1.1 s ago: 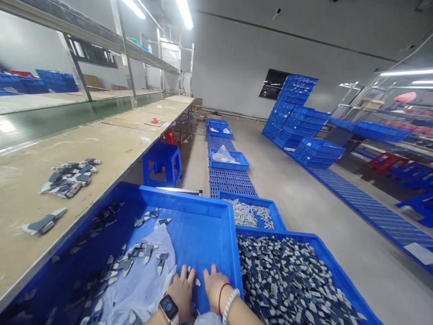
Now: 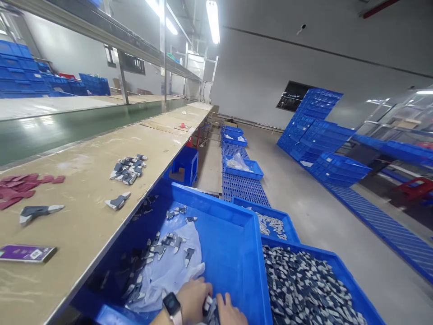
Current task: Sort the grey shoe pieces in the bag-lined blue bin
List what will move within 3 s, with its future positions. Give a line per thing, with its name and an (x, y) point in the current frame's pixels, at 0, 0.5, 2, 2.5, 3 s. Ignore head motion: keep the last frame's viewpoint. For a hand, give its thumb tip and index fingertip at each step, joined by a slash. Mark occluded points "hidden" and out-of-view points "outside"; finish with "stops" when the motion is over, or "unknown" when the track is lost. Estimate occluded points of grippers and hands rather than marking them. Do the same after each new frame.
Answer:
translucent plastic bag liner: (173, 265) (173, 265) (170, 271) (173, 275) (170, 275)
handful of grey shoe pieces: (210, 310) (210, 315) (209, 320) (213, 324) outside
left hand: (205, 314)/(207, 296) (203, 303)/(203, 296) outside/(203, 316) outside/(200, 316) outside/(200, 319)
right hand: (231, 310)/(218, 296) (225, 323)/(213, 297) outside/(214, 306) outside/(225, 307) unknown

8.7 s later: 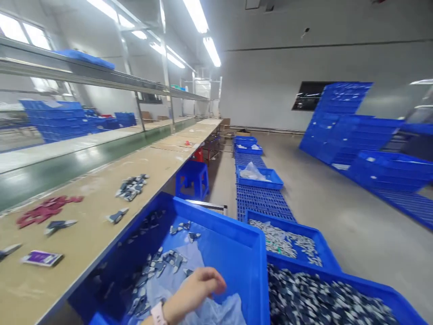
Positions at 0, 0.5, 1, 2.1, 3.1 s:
translucent plastic bag liner: (184, 287) (184, 287) (186, 282) (189, 287) (196, 294)
bunch of grey and white shoe pieces: (168, 262) (170, 265) (176, 272) (191, 280) (217, 262)
left hand: (228, 286)/(227, 291) (163, 278)/(164, 254) (167, 276)/(165, 257) unknown

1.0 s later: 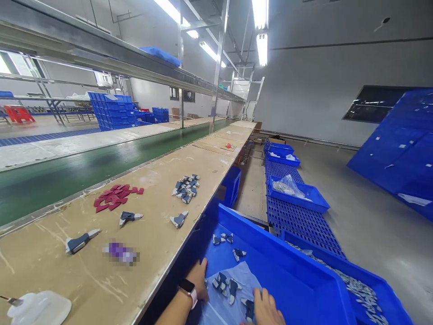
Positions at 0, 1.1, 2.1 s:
translucent plastic bag liner: (230, 296) (231, 302) (241, 314)
bunch of grey and white shoe pieces: (229, 287) (245, 301) (280, 291)
right hand: (242, 313)/(245, 282) (237, 310)/(244, 286) (281, 296)/(274, 292)

